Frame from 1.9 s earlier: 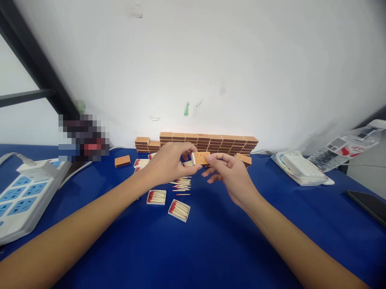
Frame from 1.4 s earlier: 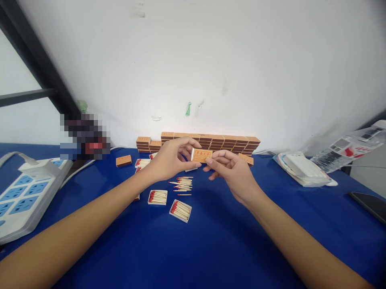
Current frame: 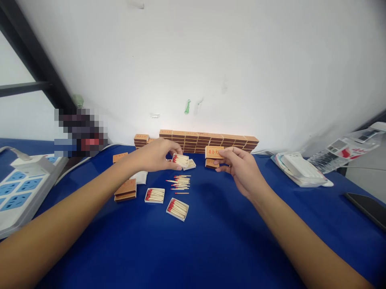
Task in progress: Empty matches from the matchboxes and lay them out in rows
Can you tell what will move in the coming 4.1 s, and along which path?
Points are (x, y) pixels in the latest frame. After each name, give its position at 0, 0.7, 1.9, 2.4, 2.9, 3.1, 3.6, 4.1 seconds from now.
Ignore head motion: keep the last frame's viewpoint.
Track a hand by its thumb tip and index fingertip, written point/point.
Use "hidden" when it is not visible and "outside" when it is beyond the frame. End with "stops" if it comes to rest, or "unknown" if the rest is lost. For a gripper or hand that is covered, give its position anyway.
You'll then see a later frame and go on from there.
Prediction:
orange matchbox sleeve: (214, 153) (205, 164) (203, 184) stops
white tray of matches: (180, 161) (159, 170) (156, 175) stops
orange matchbox sleeve: (126, 187) (126, 187) (125, 173) (182, 171) (187, 172) (183, 171) (186, 174) (186, 173)
left hand: (182, 168)/(181, 158) (150, 178)/(153, 168) (118, 189)/(119, 183) (179, 180)/(182, 168) (182, 184)/(181, 167) (179, 179)/(177, 173) (177, 182)/(176, 163) (172, 171)/(172, 166)
right hand: (216, 150)/(220, 156) (207, 159)/(213, 164) (204, 170)/(209, 177) (186, 175)/(190, 169) (187, 172)/(185, 175) (188, 174)/(188, 174) (186, 178)/(189, 164) (186, 178)/(186, 166)

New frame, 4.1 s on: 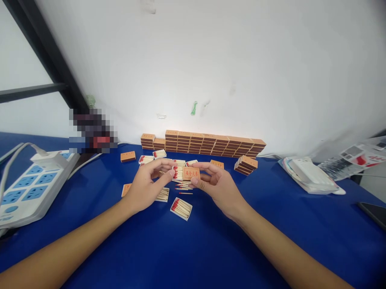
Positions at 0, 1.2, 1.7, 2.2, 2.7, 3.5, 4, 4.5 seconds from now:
orange matchbox sleeve: (191, 173) (204, 163) (210, 167) (209, 179) stops
white tray of matches: (178, 173) (161, 176) (160, 180) stops
orange matchbox sleeve: (125, 189) (125, 189) (125, 189) (130, 195) (140, 176) (183, 182) stops
left hand: (178, 171)/(177, 166) (161, 183)/(164, 172) (145, 173)/(138, 175) (125, 194)/(124, 182) (141, 183)/(139, 175) (179, 189)/(177, 177) (173, 182)/(183, 175) (181, 188)/(180, 175)
right hand: (192, 178)/(191, 166) (203, 166)/(205, 157) (209, 173)/(209, 163) (208, 188)/(205, 175) (204, 171)/(204, 172) (189, 180)/(188, 179) (188, 179)/(190, 174) (186, 187)/(185, 171)

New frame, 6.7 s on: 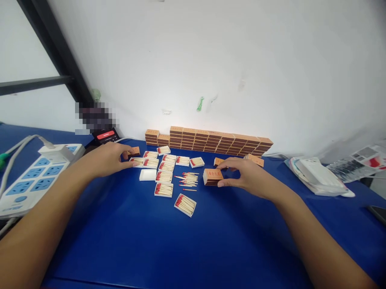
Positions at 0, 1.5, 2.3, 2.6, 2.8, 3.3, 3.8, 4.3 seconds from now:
orange matchbox sleeve: (164, 137) hidden (162, 135) (162, 128) (161, 118) (146, 116) (157, 130) (164, 137)
left hand: (139, 163)/(136, 155) (165, 142)/(166, 137) (165, 137)/(166, 137) (168, 131)/(166, 131) (162, 117)/(160, 116) (151, 120)/(149, 118) (161, 134)/(161, 133) (163, 135)/(158, 132)

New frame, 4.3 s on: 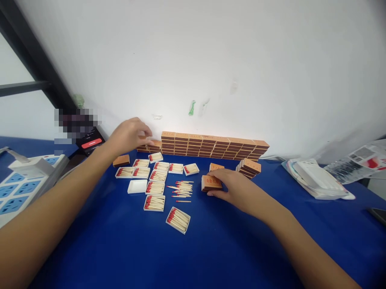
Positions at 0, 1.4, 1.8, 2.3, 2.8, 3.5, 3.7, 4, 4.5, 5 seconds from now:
orange matchbox sleeve: (210, 189) (210, 189) (210, 189) (210, 189) (210, 189) (210, 189) (210, 189) (210, 189) (212, 188) (150, 155)
orange matchbox sleeve: (211, 185) (211, 185) (211, 185) (211, 185) (211, 185) (211, 185) (211, 185) (211, 185) (213, 184) (150, 150)
orange matchbox sleeve: (212, 181) (212, 181) (212, 181) (212, 181) (212, 181) (212, 181) (212, 181) (212, 181) (213, 179) (150, 145)
small stack of orange matchboxes: (142, 148) (140, 143) (142, 143) (143, 143) (143, 144) (142, 144) (139, 143) (134, 144) (128, 144) (128, 144)
left hand: (154, 142)/(149, 139) (151, 150)/(133, 137) (152, 151)/(137, 138) (147, 151)/(137, 138) (138, 153)/(129, 143) (136, 152)/(125, 140) (132, 152)/(120, 139) (127, 151)/(114, 139) (117, 154)/(112, 143) (116, 152)/(114, 139)
right hand: (210, 192)/(207, 181) (210, 192)/(208, 183) (210, 192)/(207, 183) (210, 192)/(208, 184) (211, 192)/(209, 184) (211, 192)/(208, 183) (211, 192)/(208, 184) (212, 192)/(209, 184) (211, 190)/(210, 182) (143, 160)/(152, 154)

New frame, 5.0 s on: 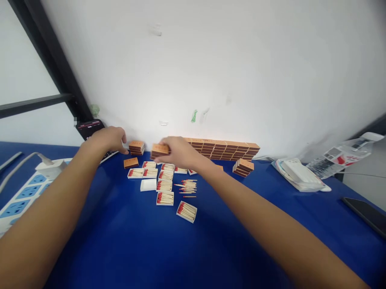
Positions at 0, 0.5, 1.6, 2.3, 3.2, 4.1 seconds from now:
orange matchbox sleeve: (160, 156) (142, 153) hidden hidden hidden (148, 153)
orange matchbox sleeve: (160, 152) (142, 149) hidden hidden hidden (148, 150)
orange matchbox sleeve: (160, 148) (142, 146) hidden hidden hidden (148, 146)
left hand: (127, 155)/(124, 143) (132, 155)/(124, 151) (135, 151)/(124, 149) (139, 155)/(126, 154) (138, 152)/(127, 153) (137, 147)/(124, 146)
right hand: (155, 161)/(162, 155) (144, 157)/(146, 149) (146, 156)/(147, 148) (151, 148)/(148, 140) (148, 149)/(150, 143) (161, 138)/(159, 141)

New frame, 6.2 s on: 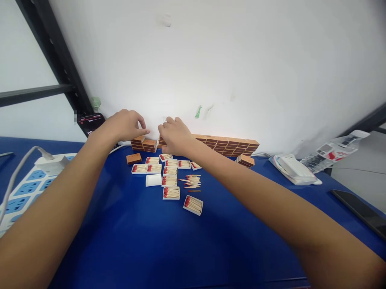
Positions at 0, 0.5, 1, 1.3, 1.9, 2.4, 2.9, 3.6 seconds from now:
orange matchbox sleeve: (162, 140) (225, 169) (226, 175) (218, 176) (206, 177) (212, 179) (231, 163) (218, 177)
white tray of matches: hidden hidden hidden hidden hidden (200, 181) (201, 177) (210, 194)
short stack of orange matchboxes: (162, 144) (225, 179) (228, 180) (232, 176) (232, 176) (232, 176) (232, 176) hidden
left hand: (150, 134)/(144, 132) (189, 153)/(183, 151) (201, 175)/(201, 174) (203, 187)/(206, 171) (205, 187)/(206, 171) (205, 189)/(204, 171) (200, 182)/(199, 171) (192, 167)/(192, 161)
right hand: (162, 146)/(163, 137) (223, 182)/(226, 175) (224, 181)/(223, 172) (215, 184)/(216, 168) (217, 179)/(213, 175) (218, 176)/(215, 182) (234, 160)/(235, 167) (222, 170)/(220, 170)

